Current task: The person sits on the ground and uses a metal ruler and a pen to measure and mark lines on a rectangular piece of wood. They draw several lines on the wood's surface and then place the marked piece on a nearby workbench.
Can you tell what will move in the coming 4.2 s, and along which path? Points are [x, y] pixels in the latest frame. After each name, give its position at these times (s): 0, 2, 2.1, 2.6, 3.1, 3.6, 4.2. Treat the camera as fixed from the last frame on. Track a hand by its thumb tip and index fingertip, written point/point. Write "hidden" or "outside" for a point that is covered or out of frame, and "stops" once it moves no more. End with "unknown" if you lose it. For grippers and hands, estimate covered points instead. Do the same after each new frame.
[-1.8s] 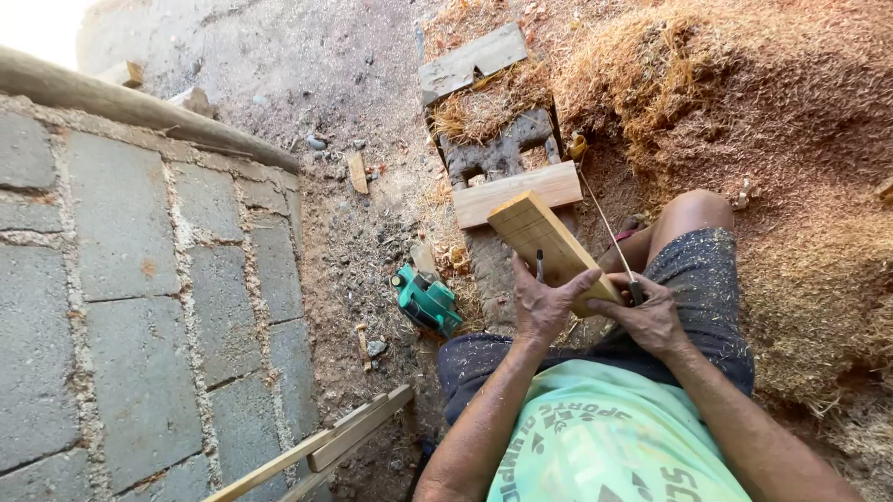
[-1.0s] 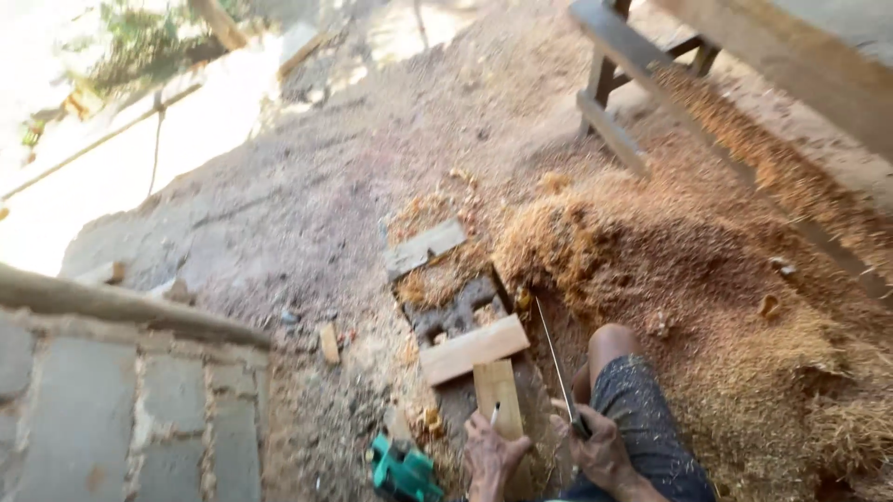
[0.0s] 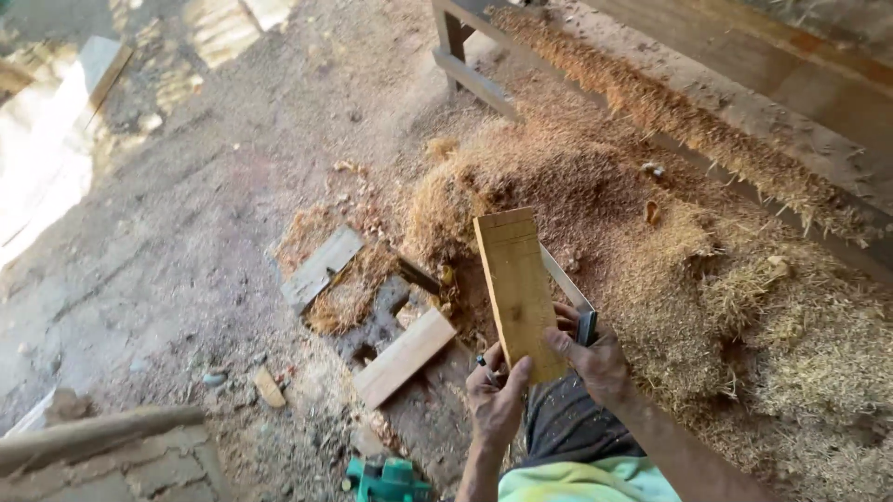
yellowish wooden board: [520, 296] outside outside hidden hidden hidden hidden
pale pinkish wooden board: [403, 358] [403, 358] [403, 358] [399, 382] [410, 378] [417, 390] [405, 397]
metal try square ruler: [569, 289] [695, 108] [625, 202] [527, 280] [499, 305] [509, 294] [490, 317]
pen with black tip: [487, 368] hidden hidden [384, 417] [384, 424] [409, 442] hidden
right hand: [551, 336]/[545, 311] [680, 178]/[665, 176] [641, 252]/[626, 250] [600, 298]/[596, 311] [565, 321]/[562, 329] [581, 320]/[575, 334] [545, 342]/[542, 349]

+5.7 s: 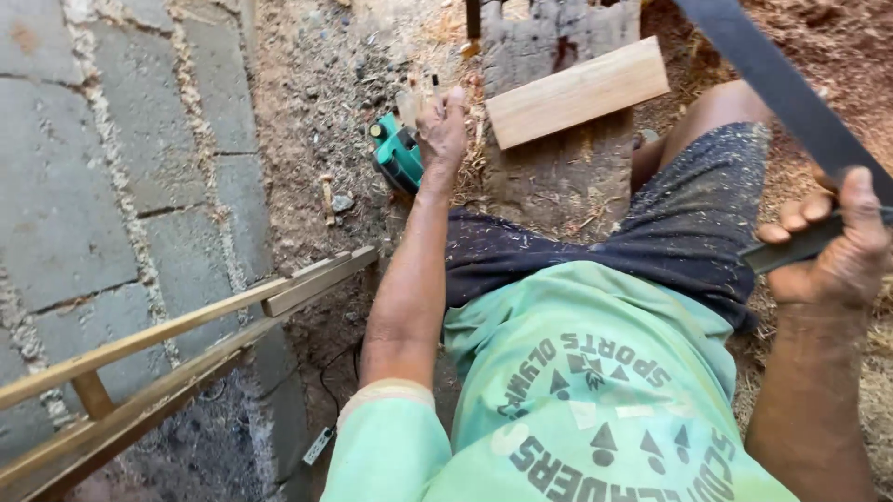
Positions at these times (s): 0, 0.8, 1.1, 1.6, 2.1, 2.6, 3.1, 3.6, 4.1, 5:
pale pinkish wooden board: [576, 92] [576, 92] [576, 92] [568, 77] [582, 106] [584, 106] [589, 106] [590, 108] [593, 106] [598, 107]
metal try square ruler: [793, 98] [556, 64] [523, 68] [511, 85] [537, 88] [533, 87] [534, 89] [533, 93] stops
pen with black tip: [437, 93] [464, 141] [498, 151] [495, 168] [496, 158] [494, 158] [499, 157] stops
left hand: [466, 98]/[470, 106] [495, 136]/[492, 129] [520, 137]/[525, 137] [526, 152]/[527, 146] [530, 147]/[531, 145] stops
right hand: [860, 190]/[822, 201] [579, 143]/[580, 95] [551, 161]/[518, 115] [559, 167]/[535, 70] [559, 173]/[540, 98] [570, 169]/[526, 127] [564, 167]/[526, 126] [562, 170]/[527, 127] stops

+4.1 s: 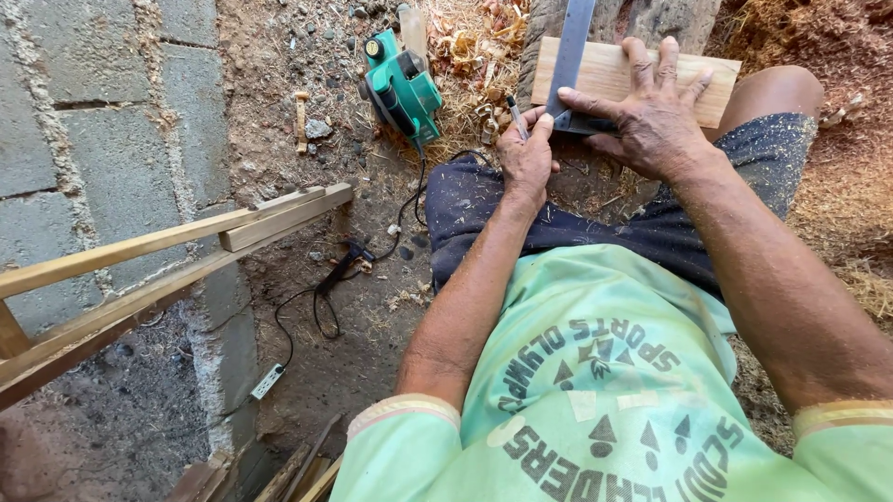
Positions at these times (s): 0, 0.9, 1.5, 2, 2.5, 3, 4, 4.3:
pen with black tip: [518, 119] [519, 119] [518, 119] [469, 123] [525, 83] [538, 74] [544, 87] [529, 135]
left hand: [547, 116]/[551, 110] [550, 116]/[554, 111] [552, 114]/[553, 111] [476, 97]/[505, 103] [542, 60]/[540, 49] [556, 58]/[552, 40] [556, 72]/[557, 62] [541, 128]/[543, 129]

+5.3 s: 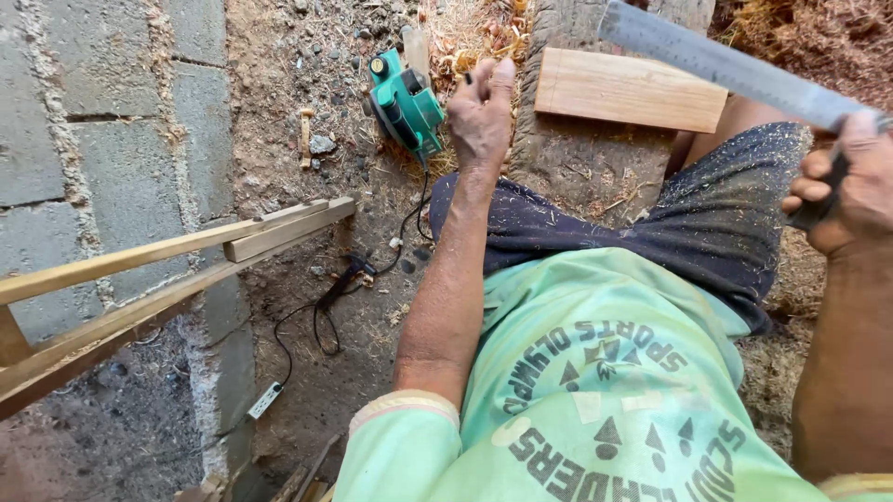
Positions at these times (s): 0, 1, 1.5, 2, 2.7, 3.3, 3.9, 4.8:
metal try square ruler: [746, 75] [643, 106] [649, 107] [649, 111] [642, 112] [636, 120] stops
pen with black tip: [470, 84] [505, 106] [507, 108] [504, 112] [497, 116] [493, 124] stops
left hand: [496, 67]/[497, 74] [531, 97]/[527, 80] [539, 106]/[520, 87] [541, 108]/[519, 91] [535, 112]/[525, 105] [529, 116]/[518, 102] stops
right hand: [875, 122]/[833, 133] [707, 107]/[724, 101] [714, 103]/[720, 108] [712, 108]/[718, 110] [706, 112]/[711, 108] [695, 118]/[707, 121] [706, 123]/[708, 123] [705, 125]/[709, 126]

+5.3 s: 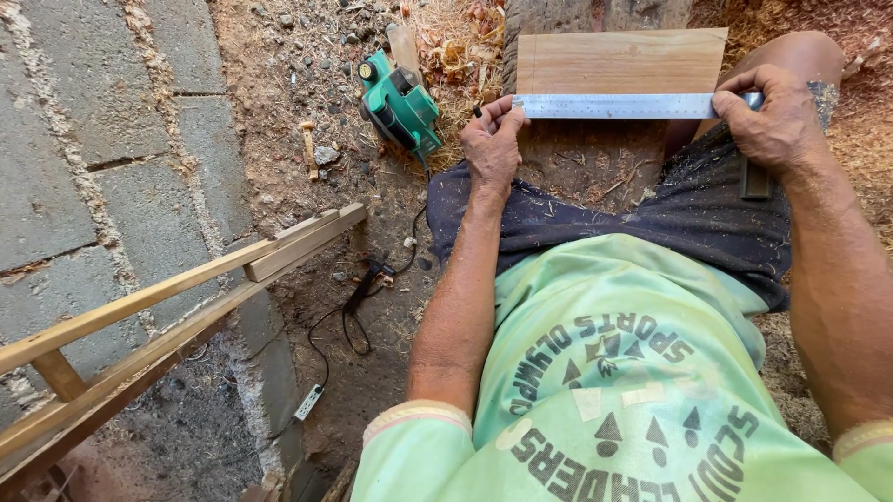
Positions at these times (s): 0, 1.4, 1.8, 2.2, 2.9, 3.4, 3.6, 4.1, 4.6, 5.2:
metal try square ruler: [636, 106] [632, 106] [633, 106] [607, 106] [601, 107] [598, 108] [605, 110] [625, 111] stops
pen with black tip: [481, 117] [471, 111] [472, 109] hidden hidden [462, 102] [547, 89] [605, 94] stops
left hand: [518, 110]/[515, 99] [514, 111]/[511, 101] [514, 111]/[511, 101] [497, 114]/[491, 101] [491, 114]/[485, 103] [430, 70]/[470, 74] [509, 49]/[555, 71] [642, 96]/[634, 90] [644, 100]/[639, 93] [639, 102]/[634, 95]
right hand: [718, 98]/[725, 97] [711, 96]/[721, 96] [709, 97]/[717, 98] [688, 95]/[694, 96] [688, 97]/[692, 93] [688, 101]/[688, 100] [684, 104]/[686, 104] [678, 108]/[680, 107] stops

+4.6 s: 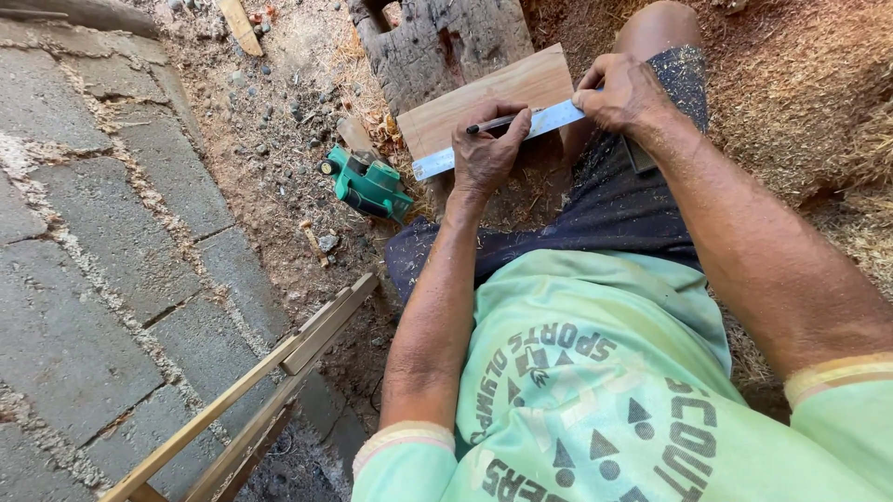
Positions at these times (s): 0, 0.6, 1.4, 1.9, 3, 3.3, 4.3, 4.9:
right hand: [580, 99]/[585, 97] [579, 101]/[584, 97] [579, 105]/[582, 102] [576, 107]/[582, 105] [574, 110]/[579, 107] [574, 111]/[579, 108] [574, 118]/[579, 115] [578, 117]/[583, 115]

